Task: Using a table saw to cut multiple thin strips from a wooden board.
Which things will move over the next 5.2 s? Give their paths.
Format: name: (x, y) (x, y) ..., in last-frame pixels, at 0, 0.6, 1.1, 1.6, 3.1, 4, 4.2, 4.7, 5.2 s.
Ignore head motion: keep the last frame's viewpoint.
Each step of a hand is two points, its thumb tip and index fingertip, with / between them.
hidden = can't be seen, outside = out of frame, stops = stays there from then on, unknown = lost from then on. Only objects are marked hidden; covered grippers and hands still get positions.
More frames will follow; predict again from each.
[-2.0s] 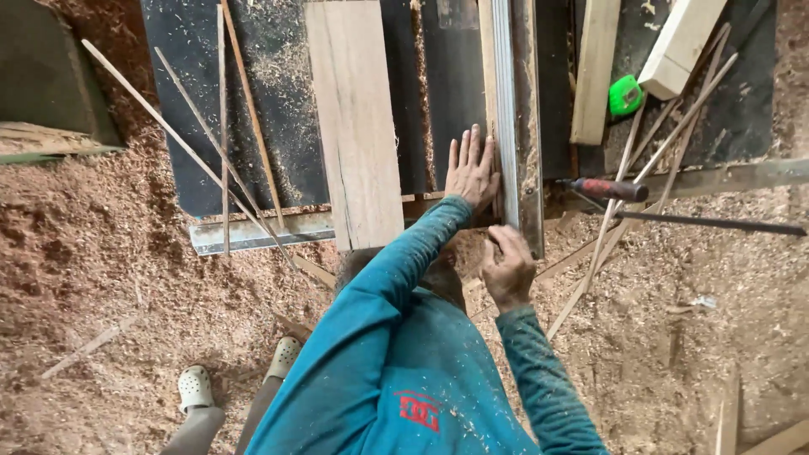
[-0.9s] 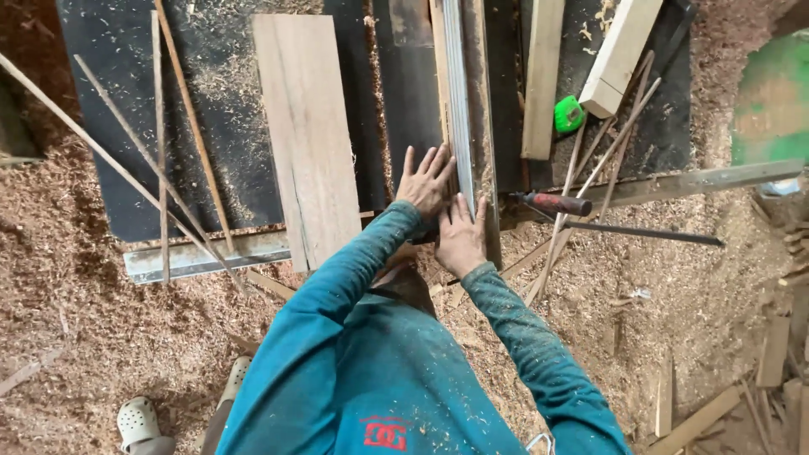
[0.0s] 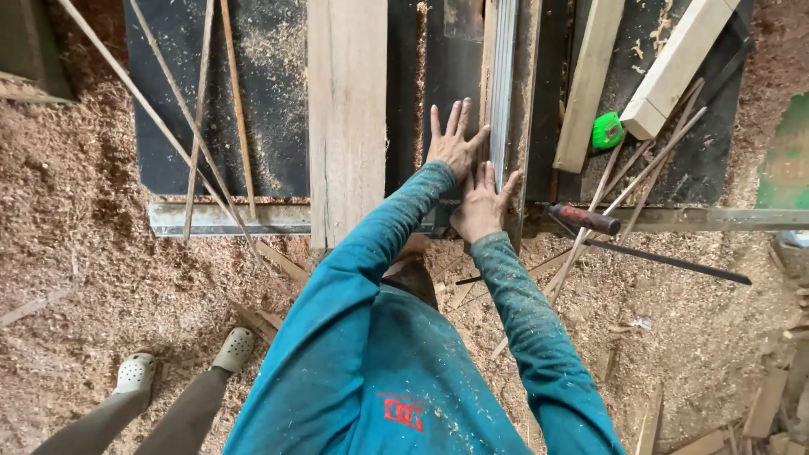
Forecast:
wide wooden board: (348, 116) (348, 116) (348, 116) (348, 116) (348, 116) (366, 116) (357, 109) (436, 165) (460, 114)
thin pale wooden strip: (488, 68) (492, 49) (496, 35) (499, 26) (458, 136) (586, 132) (618, 132) stops
left hand: (473, 155)/(490, 128) (479, 154)/(490, 134) (482, 137)/(491, 116) (482, 131)/(492, 107) (477, 242)/(469, 228) (376, 221)/(339, 206) (378, 221)/(325, 194) (420, 299)/(434, 255) (425, 233)/(444, 192)
right hand: (456, 211)/(469, 169) (450, 193)/(470, 150) (453, 172)/(472, 135) (453, 168)/(477, 126) (491, 297)/(503, 287) (477, 270)/(466, 250) (404, 254)/(401, 242) (452, 292)/(454, 285) (457, 246)/(452, 244)

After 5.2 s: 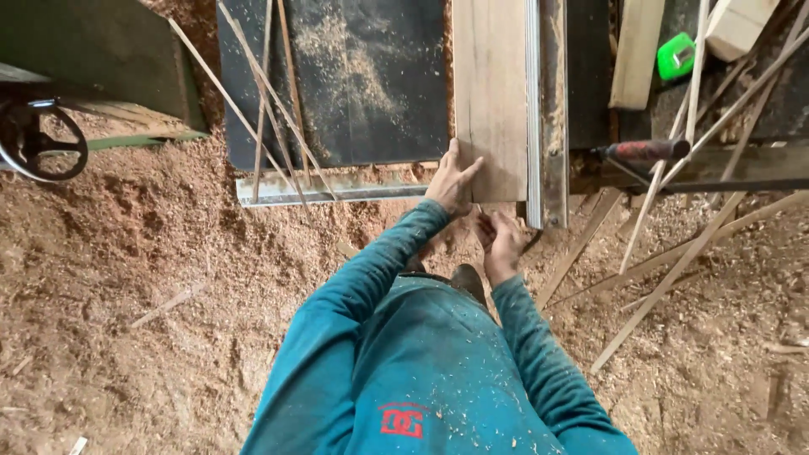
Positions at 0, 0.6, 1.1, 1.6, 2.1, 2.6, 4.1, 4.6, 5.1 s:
wide wooden board: (490, 78) (491, 40) (490, 19) outside outside (491, 22) (483, 129) (487, 76) (486, 33)
left hand: (467, 205)/(481, 159) (471, 174)/(479, 134) (468, 144)/(477, 104) (472, 119)/(479, 74) (473, 93)/(482, 51) (473, 154)/(486, 114) (461, 255)/(476, 219) (471, 191)/(488, 153) (471, 171)/(488, 132)
right hand: (495, 209)/(492, 209) (473, 184)/(472, 154) (472, 146)/(471, 113) (476, 119)/(474, 83) (475, 96)/(474, 55) (466, 162)/(468, 125) (516, 225)/(517, 233) (491, 201)/(514, 172) (490, 186)/(511, 149)

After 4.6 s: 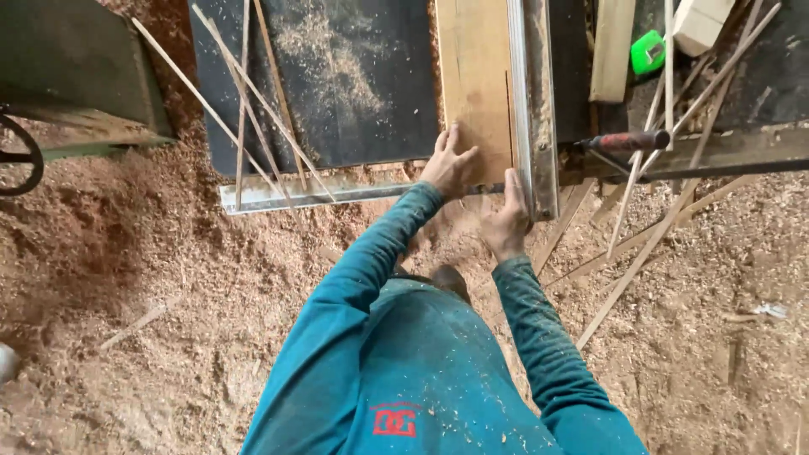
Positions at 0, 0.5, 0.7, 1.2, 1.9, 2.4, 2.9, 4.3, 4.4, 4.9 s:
wide wooden board: (475, 73) (473, 31) (474, 23) (471, 1) outside outside outside (387, 109) stops
thin tan wooden strip: hidden hidden hidden hidden hidden hidden hidden (503, 98) (502, 90) (500, 69)
left hand: (463, 187)/(479, 149) (463, 167)/(478, 129) (463, 153)/(479, 117) (468, 126)/(479, 88) (463, 83)/(471, 50) (456, 68)/(465, 30) (463, 138)/(472, 93) (510, 173)/(509, 139) (508, 159)/(508, 124) (501, 114)/(505, 84)
right hand: (487, 196)/(508, 167) (484, 182)/(503, 144) (485, 171)/(504, 130) (484, 140)/(504, 98) (484, 100)/(502, 58) (480, 80)/(497, 39) (486, 140)/(498, 107) (501, 221)/(505, 218) (492, 225)/(497, 219) (508, 188)/(494, 154)

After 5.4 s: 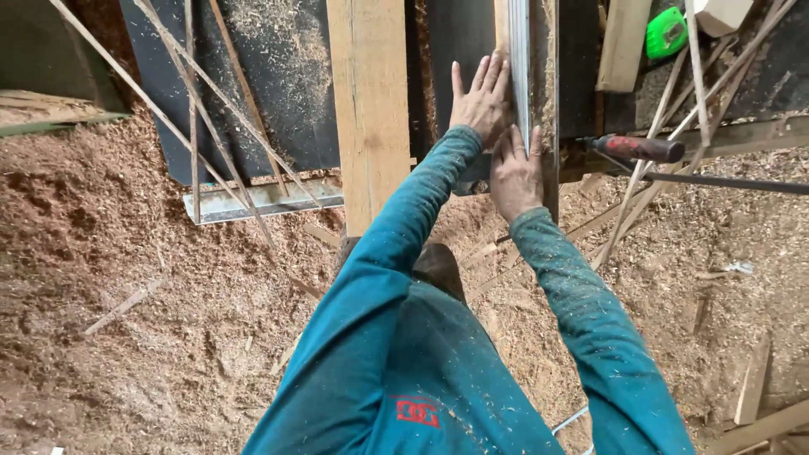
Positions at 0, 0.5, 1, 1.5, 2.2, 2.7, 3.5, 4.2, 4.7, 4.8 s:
thin tan wooden strip: (502, 48) (500, 36) outside outside (499, 106) (507, 163) (500, 59) (498, 18) outside outside
left hand: (509, 99)/(508, 59) (465, 166)/(479, 140) (425, 236)/(443, 221) (405, 255)/(422, 236) (489, 154)/(512, 130) (513, 179)/(507, 172) (509, 112)/(511, 75) (507, 137)/(516, 107) (508, 105)/(513, 65) (509, 97)/(514, 57)
right hand: (499, 172)/(496, 139) (504, 145)/(500, 117) (500, 101)/(497, 61) (498, 86)/(498, 36) (502, 244)/(501, 233) (508, 282)/(502, 280) (496, 206)/(498, 187) (507, 175)/(499, 152) (507, 139)/(498, 118) (505, 134)/(497, 112)

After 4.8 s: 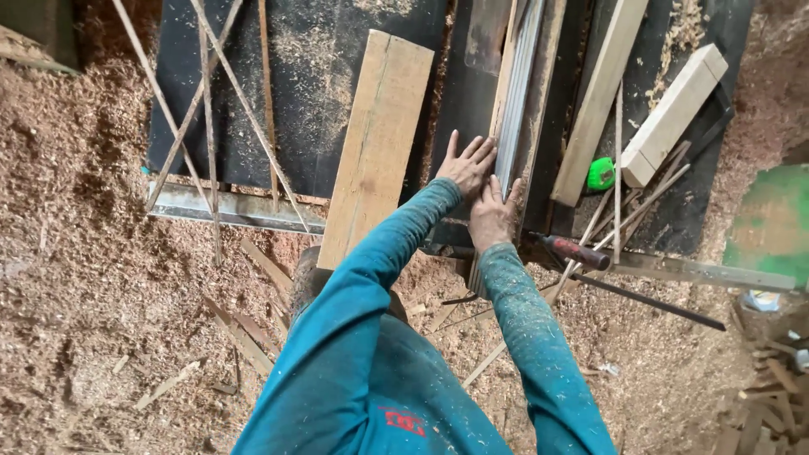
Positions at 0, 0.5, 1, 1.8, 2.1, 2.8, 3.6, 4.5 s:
wide wooden board: (375, 150) (375, 150) (375, 150) (375, 150) (375, 150) (375, 150) (430, 217) (483, 145)
thin tan wooden strip: (503, 82) (509, 65) (514, 33) (480, 147) (480, 148) (315, 132) (360, 113) (360, 113)
left hand: (487, 179)/(498, 149) (433, 254)/(452, 237) (407, 273)/(428, 258) (476, 255)/(468, 245) (476, 269)/(470, 258) (431, 228)/(433, 219) (375, 236)/(356, 219) (448, 244)/(471, 210)
right hand: (478, 207)/(475, 188) (483, 190)/(488, 159) (494, 157)/(494, 131) (477, 326)/(479, 318) (461, 342)/(462, 336) (409, 267)/(413, 262) (443, 300)/(443, 294) (446, 256)/(456, 228)

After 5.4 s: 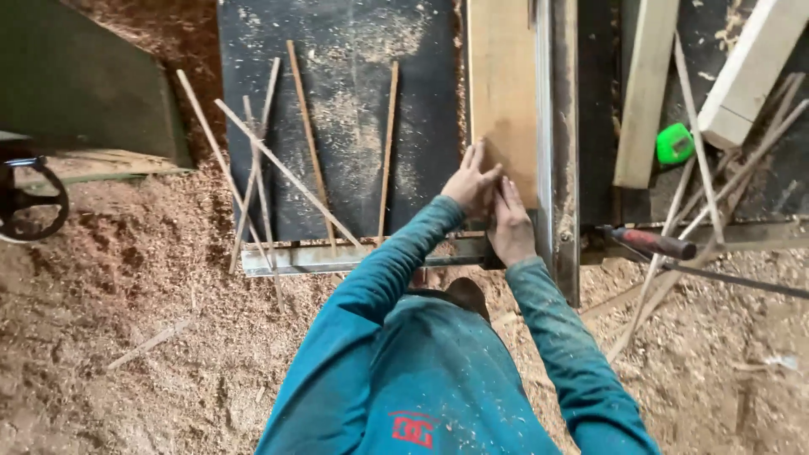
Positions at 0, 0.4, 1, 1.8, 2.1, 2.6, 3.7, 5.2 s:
wide wooden board: (503, 95) (502, 75) (499, 59) (519, 206) (548, 226) (505, 204) (496, 93) (496, 43)
left hand: (485, 212)/(503, 169) (487, 184)/(500, 139) (492, 152)/(500, 103) (502, 297)/(531, 288) (520, 193)/(514, 180) (487, 306)/(510, 269) (484, 202)/(503, 146) (482, 169)/(500, 107)
right hand: (493, 213)/(492, 183) (495, 186)/(490, 153) (496, 154)/(495, 116) (556, 327)/(537, 315) (549, 337)/(553, 318) (532, 291)/(531, 291) (508, 220)/(528, 180) (507, 174)/(527, 132)

